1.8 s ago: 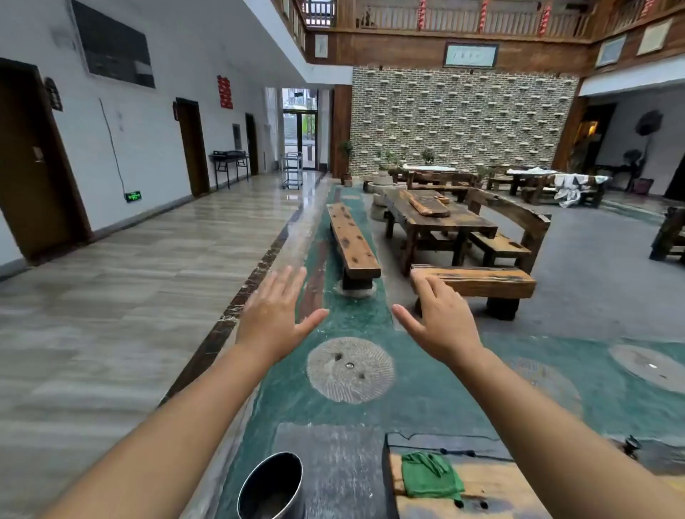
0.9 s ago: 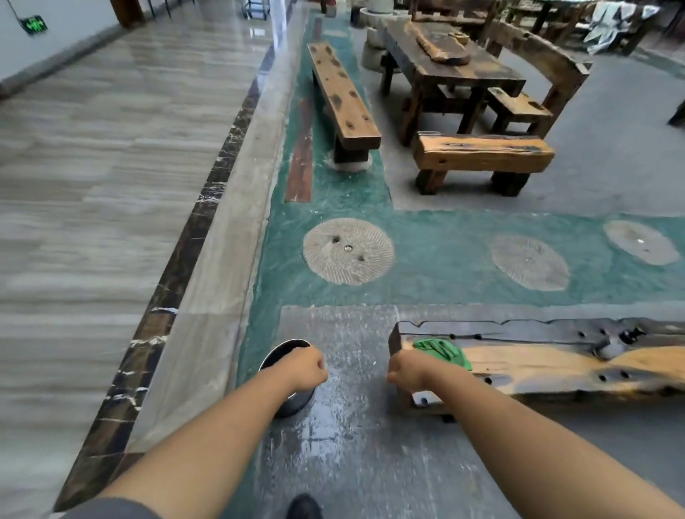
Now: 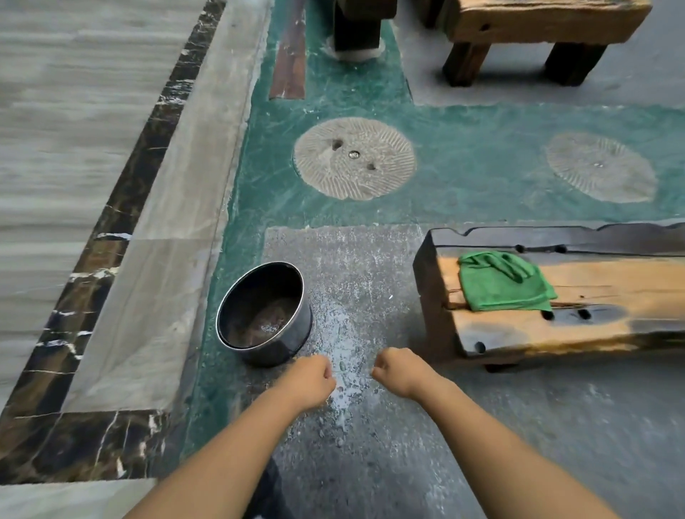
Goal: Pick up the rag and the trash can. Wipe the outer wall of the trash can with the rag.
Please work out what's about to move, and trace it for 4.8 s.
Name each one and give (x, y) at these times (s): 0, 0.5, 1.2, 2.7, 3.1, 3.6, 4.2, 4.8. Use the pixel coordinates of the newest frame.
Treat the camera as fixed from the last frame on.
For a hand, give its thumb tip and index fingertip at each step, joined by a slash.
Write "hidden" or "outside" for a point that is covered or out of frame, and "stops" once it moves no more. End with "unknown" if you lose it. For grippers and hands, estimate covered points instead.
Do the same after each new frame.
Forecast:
black trash can with silver rim: (264, 315) (264, 315) (264, 315) (304, 354) (326, 374) (322, 376) (321, 371) (320, 365)
green rag: (504, 282) (504, 282) (504, 282) (398, 313) (347, 309) (313, 321) (306, 349) (310, 354)
left hand: (333, 376)/(329, 381) (331, 387)/(325, 392) (312, 345)/(302, 336) (304, 338)/(301, 340) (302, 347)/(296, 349) (303, 339)/(298, 348) (287, 337)/(287, 339) (281, 329)/(283, 334)
right hand: (373, 369)/(382, 376) (363, 381)/(367, 381) (382, 322)/(389, 301) (385, 324)/(397, 315) (338, 313)/(346, 311) (311, 309)/(325, 296) (280, 367)/(294, 346) (292, 364)/(307, 334)

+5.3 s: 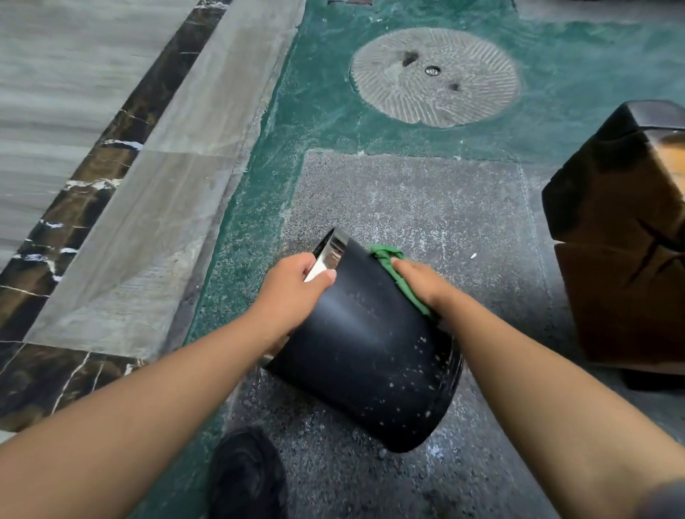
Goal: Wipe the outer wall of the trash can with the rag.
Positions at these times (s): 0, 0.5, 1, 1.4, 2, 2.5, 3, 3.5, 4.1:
black trash can with silver rim: (362, 340) (360, 340) (361, 318) (365, 325) (372, 343) (350, 372) (319, 396) (345, 347) (320, 338)
green rag: (400, 278) (402, 291) (400, 377) (419, 346) (444, 320) (422, 362) (369, 412) (376, 320) (352, 328)
left hand: (331, 270)/(309, 282) (332, 262)/(316, 278) (335, 250)/(316, 259) (337, 250)/(321, 261) (348, 283)/(308, 296) (343, 268)/(312, 288) (358, 257)/(319, 280) (428, 262)/(370, 297) (332, 258)/(280, 272)
right hand: (390, 262)/(391, 273) (397, 277)/(404, 284) (360, 414)/(393, 353) (393, 360)/(422, 315) (430, 297)/(423, 319) (417, 341)/(412, 358) (369, 407)/(385, 364) (359, 314)/(412, 271) (349, 312)/(357, 283)

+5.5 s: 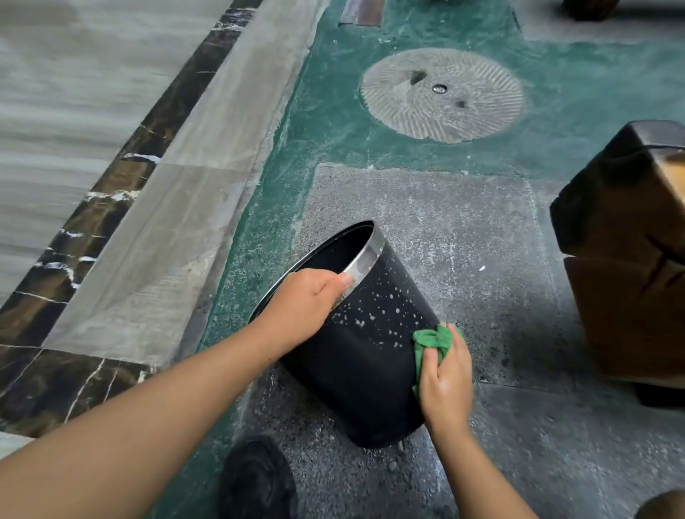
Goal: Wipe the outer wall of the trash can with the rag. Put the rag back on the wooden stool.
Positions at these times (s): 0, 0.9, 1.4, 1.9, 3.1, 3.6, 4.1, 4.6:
black trash can with silver rim: (351, 336) (346, 339) (346, 343) (356, 353) (350, 334) (322, 277) (331, 282) (331, 282)
green rag: (430, 349) (374, 253) (393, 281) (445, 337) (424, 359) (379, 338) (409, 335) (443, 302)
left hand: (351, 273)/(318, 304) (334, 302)/(289, 322) (314, 305)/(285, 333) (347, 327)/(303, 344) (346, 269)/(314, 295) (377, 280)/(354, 291) (404, 285)/(391, 273) (469, 268)/(437, 251)
right hand: (434, 348)/(441, 327) (363, 225)/(363, 250) (385, 265)/(380, 287) (423, 300)/(409, 320) (400, 358)/(411, 327) (403, 307)/(379, 303) (460, 300)/(411, 289) (522, 267)/(438, 263)

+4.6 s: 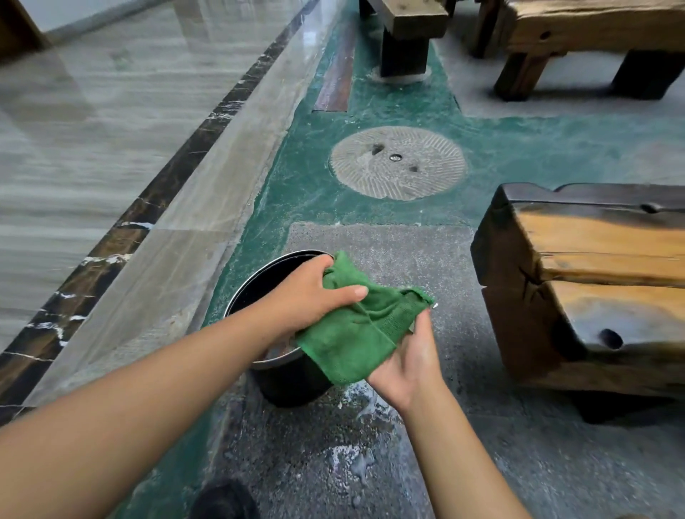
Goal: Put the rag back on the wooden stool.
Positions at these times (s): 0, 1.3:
green rag: (360, 323) (604, 263)
left hand: (368, 294)/(352, 284) (556, 258)/(517, 254)
right hand: (418, 293)/(360, 295) (651, 239)/outside

